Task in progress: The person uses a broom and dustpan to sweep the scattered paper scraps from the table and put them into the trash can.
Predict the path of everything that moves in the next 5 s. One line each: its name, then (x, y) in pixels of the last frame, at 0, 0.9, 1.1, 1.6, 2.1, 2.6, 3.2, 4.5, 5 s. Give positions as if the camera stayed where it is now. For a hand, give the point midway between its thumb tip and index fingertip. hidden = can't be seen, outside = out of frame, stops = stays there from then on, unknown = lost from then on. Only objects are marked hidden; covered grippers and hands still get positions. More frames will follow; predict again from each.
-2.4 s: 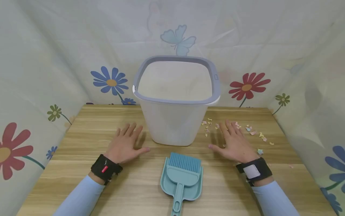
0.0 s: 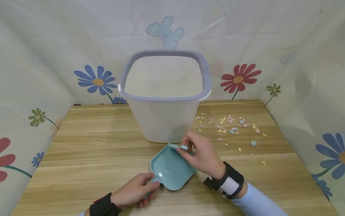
small teal hand brush: (177, 148) (230, 137) (239, 137) (219, 134) (210, 129) (201, 134) (209, 139) (208, 150) (212, 153)
left hand: (162, 184) (162, 174) (162, 173) (160, 171) (157, 172) stops
right hand: (182, 147) (236, 124) (245, 126) (222, 134) (213, 122) (207, 139) (215, 132) (214, 137) (215, 142)

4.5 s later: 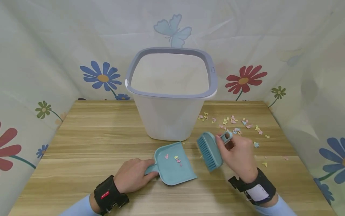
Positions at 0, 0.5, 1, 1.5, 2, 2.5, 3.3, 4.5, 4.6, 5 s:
small teal hand brush: (211, 149) (215, 153) (183, 147) (216, 152) (225, 159) (186, 156) (198, 150) (202, 159) (204, 158) (212, 161)
small teal dustpan: (174, 164) (173, 164) (171, 165) (171, 165) (170, 167) (169, 167) (174, 175) (168, 170) (166, 170) (148, 163)
bunch of pastel paper scraps: (176, 159) (176, 159) (176, 159) (176, 159) (176, 159) (174, 164) (178, 171) (168, 167) (167, 167) (149, 159)
left hand: (159, 171) (159, 171) (155, 171) (154, 171) (154, 172) (155, 171) (157, 176) (153, 170) (151, 171) (135, 164)
right hand: (219, 137) (219, 142) (187, 147) (222, 139) (229, 149) (193, 142) (208, 135) (209, 144) (212, 143) (222, 143)

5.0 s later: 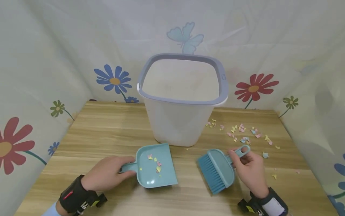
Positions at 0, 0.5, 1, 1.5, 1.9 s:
small teal hand brush: (219, 169) (226, 168) stops
small teal dustpan: (154, 166) (126, 140) (105, 99) (105, 66) (104, 55)
bunch of pastel paper scraps: (155, 163) (127, 136) (107, 97) (108, 71) (112, 66)
left hand: (142, 167) (113, 144) (89, 107) (89, 75) (88, 64)
right hand: (230, 150) (239, 151) stops

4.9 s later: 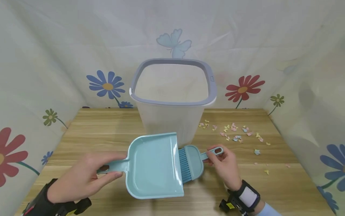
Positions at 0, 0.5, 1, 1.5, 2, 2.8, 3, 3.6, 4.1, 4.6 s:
small teal hand brush: (192, 162) (211, 155) (223, 121) (208, 123) (211, 142) (226, 139) (226, 137) (203, 148) (200, 158) (205, 156)
small teal dustpan: (154, 166) (157, 183) (161, 177) (163, 176) (164, 175) (172, 171) (174, 170) (177, 170) (177, 170) (171, 171)
bunch of pastel paper scraps: (206, 125) (206, 125) (206, 125) (206, 125) (206, 125) (206, 125) (206, 125) (189, 145) (173, 166) (166, 166)
left hand: (132, 164) (142, 179) (148, 174) (150, 172) (151, 172) (159, 170) (161, 171) (164, 172) (164, 173) (157, 170)
right hand: (210, 149) (228, 143) (234, 119) (214, 129) (222, 153) (232, 134) (229, 138) (204, 148) (207, 141) (208, 145)

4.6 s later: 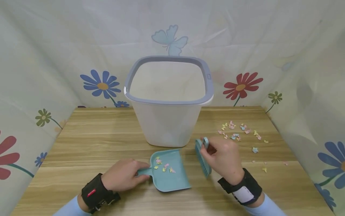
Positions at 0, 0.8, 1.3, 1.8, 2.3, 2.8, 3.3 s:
small teal hand brush: (202, 156) (188, 164) (208, 165) (217, 168) stops
small teal dustpan: (168, 171) (166, 172) (155, 172) (148, 171) (144, 146) (142, 90) (149, 64)
bunch of pastel paper scraps: (163, 166) (162, 166) (151, 165) (147, 162) (142, 136) (137, 88) (141, 65)
left hand: (154, 170) (153, 170) (142, 168) (129, 164) (117, 141) (115, 96) (129, 73)
right hand: (205, 144) (198, 147) (219, 147) (233, 151) stops

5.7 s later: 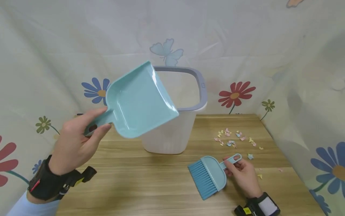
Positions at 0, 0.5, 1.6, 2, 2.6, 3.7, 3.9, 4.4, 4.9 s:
small teal hand brush: (211, 175) (211, 174) (259, 164) (274, 162) (228, 166) (229, 149) (213, 158) (218, 155) (226, 163)
small teal dustpan: (140, 101) (149, 163) (168, 181) (170, 180) stops
bunch of pastel paper scraps: (230, 143) (230, 143) (230, 143) (230, 143) (230, 143) (215, 157) (211, 159) (195, 163) (195, 163)
left hand: (116, 116) (127, 167) (155, 178) stops
right hand: (226, 158) (225, 158) (272, 154) (280, 161) (224, 172) (234, 152) (220, 161) (227, 146) (228, 153)

